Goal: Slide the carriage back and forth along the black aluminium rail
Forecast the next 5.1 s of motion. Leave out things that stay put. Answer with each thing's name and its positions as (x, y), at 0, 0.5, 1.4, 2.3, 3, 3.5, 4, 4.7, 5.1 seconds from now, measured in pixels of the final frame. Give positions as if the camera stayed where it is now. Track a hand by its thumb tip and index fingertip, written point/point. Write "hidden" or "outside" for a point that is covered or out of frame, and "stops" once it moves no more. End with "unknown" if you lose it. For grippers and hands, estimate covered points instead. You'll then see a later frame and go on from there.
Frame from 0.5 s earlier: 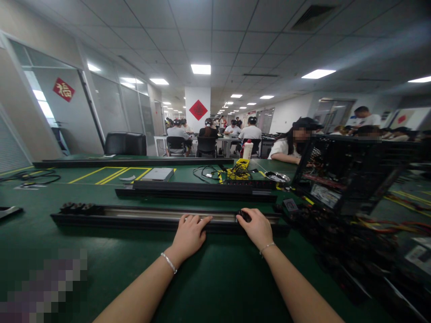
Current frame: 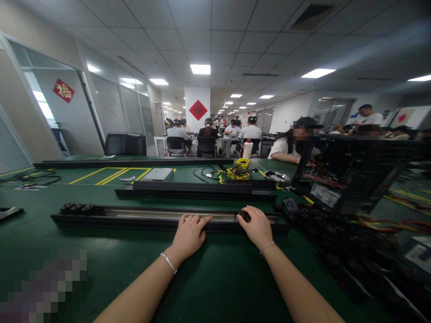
black wheeled carriage: (244, 216) (246, 216) (249, 216) (251, 216) (254, 215) (256, 215) (258, 215) (261, 215) (263, 216)
right hand: (240, 215)/(241, 212) (242, 215)/(242, 213) (244, 215)/(245, 213) (247, 216)/(248, 214) (250, 215)/(251, 215) (252, 216)/(253, 215) (254, 215)/(255, 215) (257, 215)/(259, 215) (259, 215)/(260, 215)

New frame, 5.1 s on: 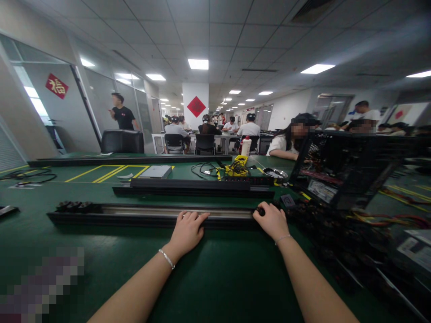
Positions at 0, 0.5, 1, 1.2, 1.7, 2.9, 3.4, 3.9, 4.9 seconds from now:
black wheeled carriage: (261, 212) (263, 211) (264, 212) (266, 211) (266, 211) (272, 210) (275, 211) (279, 211) (284, 212)
right hand: (257, 212)/(258, 211) (259, 211)/(260, 211) (260, 212)/(261, 212) (261, 212)/(261, 211) (262, 212)/(263, 211) (267, 211)/(268, 209) (270, 211)/(270, 208) (273, 211)/(273, 208) (276, 211)/(280, 209)

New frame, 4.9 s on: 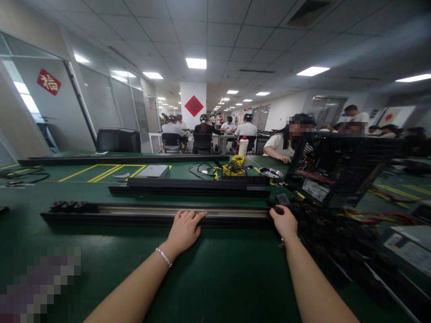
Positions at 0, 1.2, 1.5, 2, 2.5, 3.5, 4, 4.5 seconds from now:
black wheeled carriage: (279, 211) (284, 211) (284, 211) (288, 211) (304, 208) (307, 205) hidden hidden
right hand: (272, 210)/(275, 207) (275, 209)/(280, 208) (276, 208)/(280, 207) (282, 208)/(285, 207) (297, 209)/(310, 200) (298, 209)/(313, 197) (276, 207)/(275, 198) (270, 211)/(265, 208)

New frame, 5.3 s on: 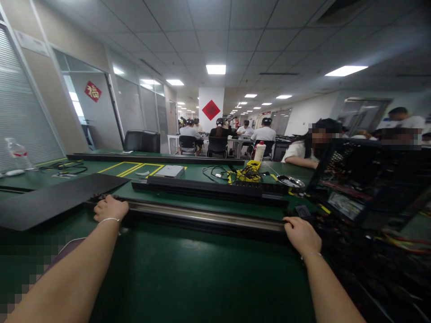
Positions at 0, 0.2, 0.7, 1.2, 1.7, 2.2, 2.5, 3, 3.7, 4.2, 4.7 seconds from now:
black wheeled carriage: (112, 199) (116, 200) (120, 201) (127, 202) (129, 202) (129, 203) (130, 203) (132, 203) stops
left hand: (127, 200)/(110, 197) (125, 201)/(113, 198) (131, 203)/(118, 199) (134, 203)/(122, 200) (136, 203)/(126, 202) (138, 203)/(126, 203) (139, 203)/(126, 204) (139, 203)/(127, 203) (143, 203)/(131, 203) stops

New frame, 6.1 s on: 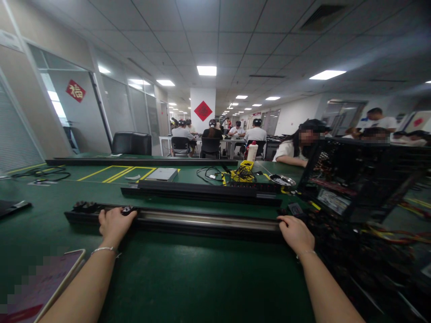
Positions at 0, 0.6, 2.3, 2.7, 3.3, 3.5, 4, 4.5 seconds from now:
black wheeled carriage: (127, 210) (128, 211) (133, 210) (134, 210) (135, 211) (138, 211) stops

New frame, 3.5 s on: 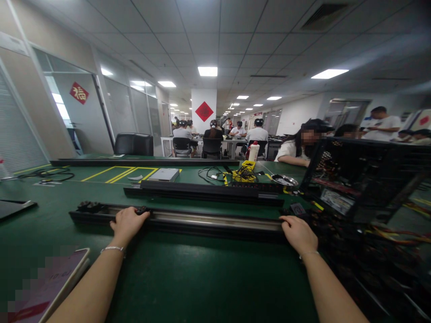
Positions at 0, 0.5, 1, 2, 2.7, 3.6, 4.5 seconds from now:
left hand: (148, 212)/(139, 214) (149, 211)/(139, 214) (150, 212)/(141, 216) (151, 212)/(141, 213) (150, 212)/(145, 204) (151, 214)/(151, 205) (154, 215)/(154, 204)

